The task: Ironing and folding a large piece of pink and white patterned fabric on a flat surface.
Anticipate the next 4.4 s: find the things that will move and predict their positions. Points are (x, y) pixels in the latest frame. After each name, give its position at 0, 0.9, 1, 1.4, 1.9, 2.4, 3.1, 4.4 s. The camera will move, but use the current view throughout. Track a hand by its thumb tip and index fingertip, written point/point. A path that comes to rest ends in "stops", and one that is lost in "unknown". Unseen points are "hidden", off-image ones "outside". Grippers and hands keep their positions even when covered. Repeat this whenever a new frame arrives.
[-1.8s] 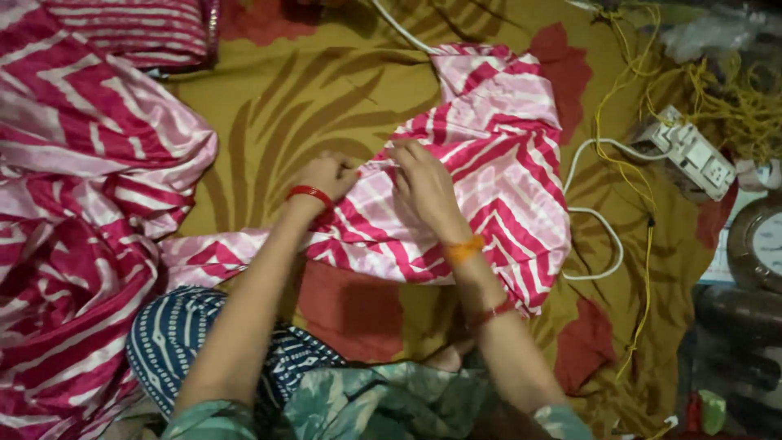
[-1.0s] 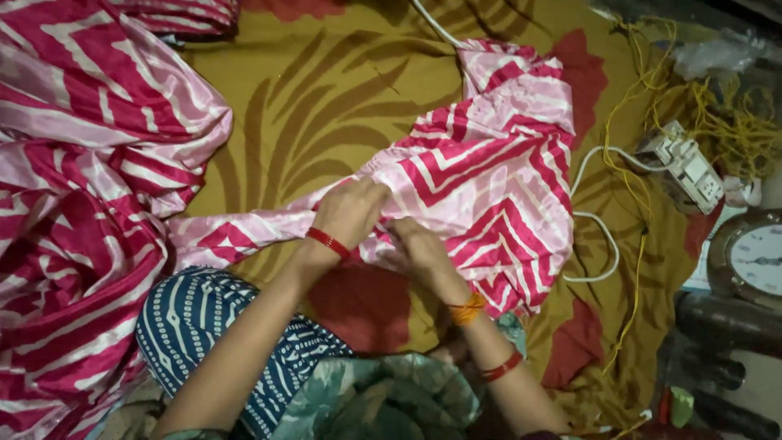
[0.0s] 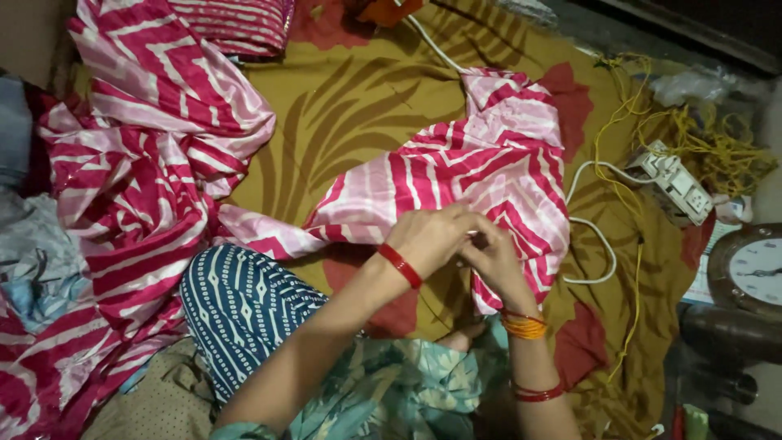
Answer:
pink and white zigzag fabric: (360, 202) (388, 192) (394, 203) (404, 196) (379, 217) (380, 208) (392, 215) (388, 229)
left hand: (467, 246)/(468, 227) (498, 227)/(507, 209) (520, 266)/(523, 244) (420, 254)/(423, 244) (493, 277)/(496, 258) (426, 282)/(406, 271) (444, 311)/(439, 287) (437, 333)/(449, 343)
right hand: (455, 244)/(456, 225) (502, 260)/(537, 214) (493, 271)/(503, 250) (582, 267)/(577, 272) (493, 304)/(527, 238) (654, 293)/(652, 298) (658, 276)/(647, 279) (643, 321)/(634, 318)

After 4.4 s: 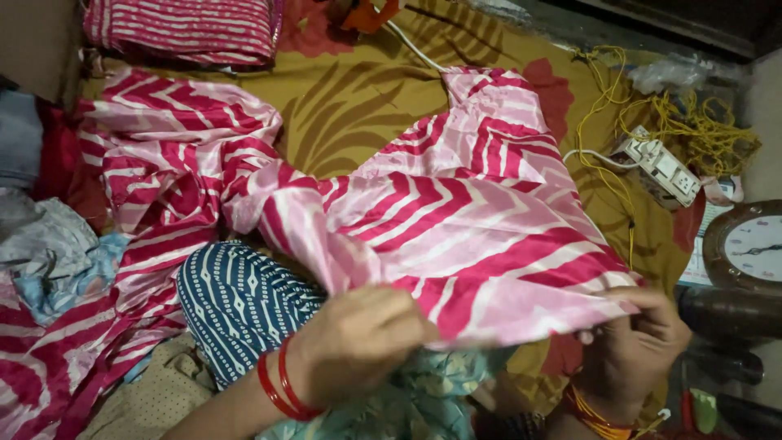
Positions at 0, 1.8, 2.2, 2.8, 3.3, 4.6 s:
pink and white zigzag fabric: (360, 226) (349, 145) (359, 95) (332, 157) (321, 171) (370, 164)
left hand: (408, 321)/(418, 328) (291, 119)/(287, 119) unknown
right hand: (612, 299)/(605, 297) (525, 258)/(524, 230) (632, 199)/(635, 186) (495, 275)/(493, 269) (499, 294)/(499, 288) (456, 258)/(458, 254)

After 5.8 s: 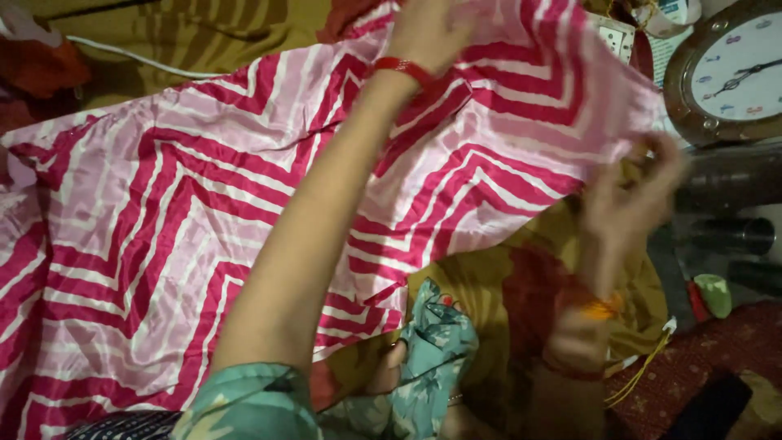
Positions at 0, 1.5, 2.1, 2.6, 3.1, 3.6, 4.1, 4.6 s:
pink and white zigzag fabric: (232, 214) (189, 257) (185, 267) (163, 266) (154, 266) (150, 264) (155, 257) (147, 266)
right hand: (609, 165)/(635, 146) (381, 319)/(376, 314) (377, 316)/(381, 310) (221, 193)/(212, 155) (197, 113)/(199, 87) (84, 135)/(77, 97) (123, 97)/(119, 51) (88, 133)/(62, 97)

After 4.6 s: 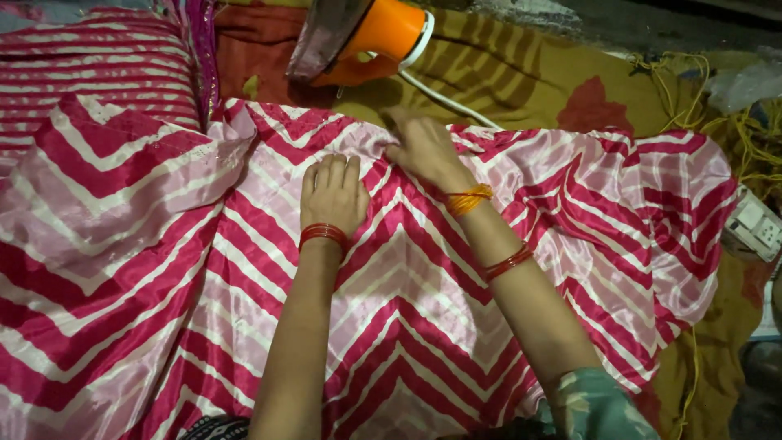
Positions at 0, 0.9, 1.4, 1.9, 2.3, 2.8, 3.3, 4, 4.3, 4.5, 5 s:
pink and white zigzag fabric: (360, 275) (359, 276) (357, 278) (359, 281) (363, 280) (361, 276) (364, 277) (380, 281) (380, 281) (404, 279) (400, 248)
orange and white electric iron: (360, 39) (360, 39) (360, 39) (360, 39) (360, 39) (364, 46) (463, 66) (487, 301) (517, 282) (526, 281) (465, 288)
left hand: (359, 182)/(352, 157) (358, 182)/(350, 166) (360, 185)/(349, 175) (360, 188)/(352, 157) (362, 189)/(352, 154) (364, 186)/(353, 150) (372, 192)/(361, 153) (371, 192)/(361, 155) (361, 193)/(355, 172) (470, 183)/(474, 173) (677, 154)/(638, 158)
right hand: (386, 148)/(384, 114) (377, 138)/(383, 124) (382, 128)/(383, 119) (392, 130)/(394, 111) (449, 120)/(457, 100) (370, 64)/(384, 36) (514, 56)/(526, 48) (483, 326)/(483, 324) (498, 306)/(504, 284) (491, 302)/(499, 280) (491, 300)/(497, 288)

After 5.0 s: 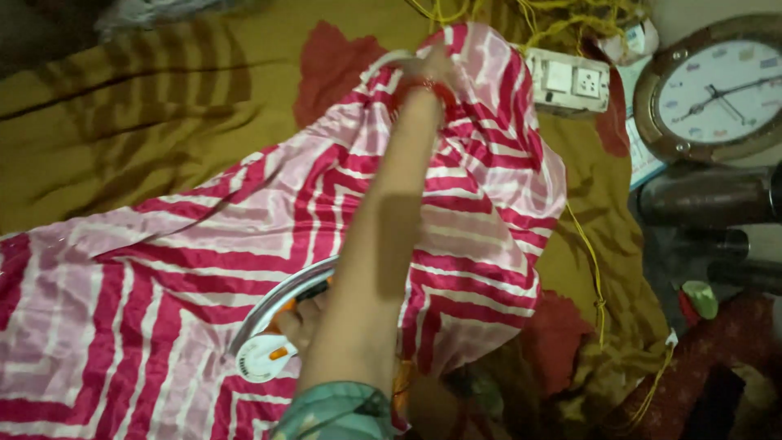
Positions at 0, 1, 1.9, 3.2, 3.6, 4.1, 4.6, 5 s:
pink and white zigzag fabric: (263, 281) (236, 318) (221, 335) stops
orange and white electric iron: (291, 324) (331, 344) (287, 273) (243, 349) (243, 394) outside (161, 386) outside
left hand: (459, 51)/(437, 68) (243, 189)/(229, 168) (261, 354)/(226, 324) (240, 402)/(198, 378) (237, 402)/(198, 378) (175, 429)/(124, 417) (180, 421)/(128, 411) (153, 410)/(99, 391)
right hand: (356, 299)/(358, 284) (324, 376)/(334, 333) (294, 246)/(321, 227) (245, 322)/(271, 284) (247, 363)/(271, 318) (241, 436)/(256, 395) (162, 353)/(201, 313) outside/(218, 422)

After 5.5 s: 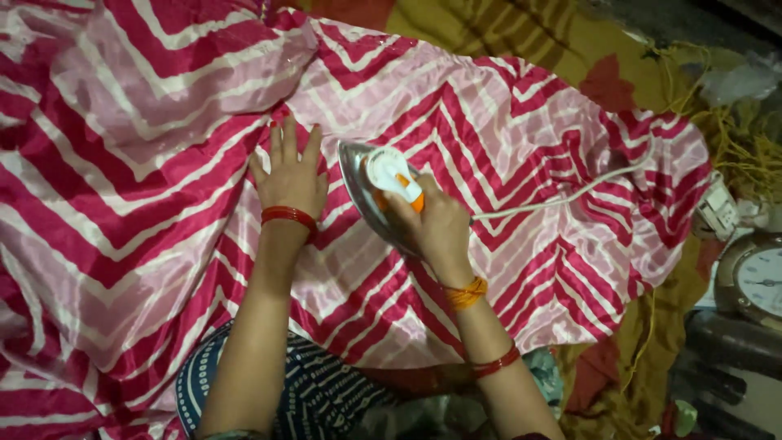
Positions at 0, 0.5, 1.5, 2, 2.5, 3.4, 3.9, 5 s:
orange and white electric iron: (385, 196) (378, 194) (367, 164) (417, 234) (444, 157) (495, 178) (505, 235) (521, 257)
left hand: (324, 178)/(313, 126) (310, 173)/(305, 125) (304, 171)/(299, 123) (363, 192)/(371, 154) stops
right hand: (386, 196)/(412, 187) (380, 196)/(404, 182) (365, 157)/(397, 154) (423, 228)/(444, 230) (451, 143)/(472, 147) (502, 160)/(519, 166) (518, 220)/(533, 220) (532, 250)/(547, 245)

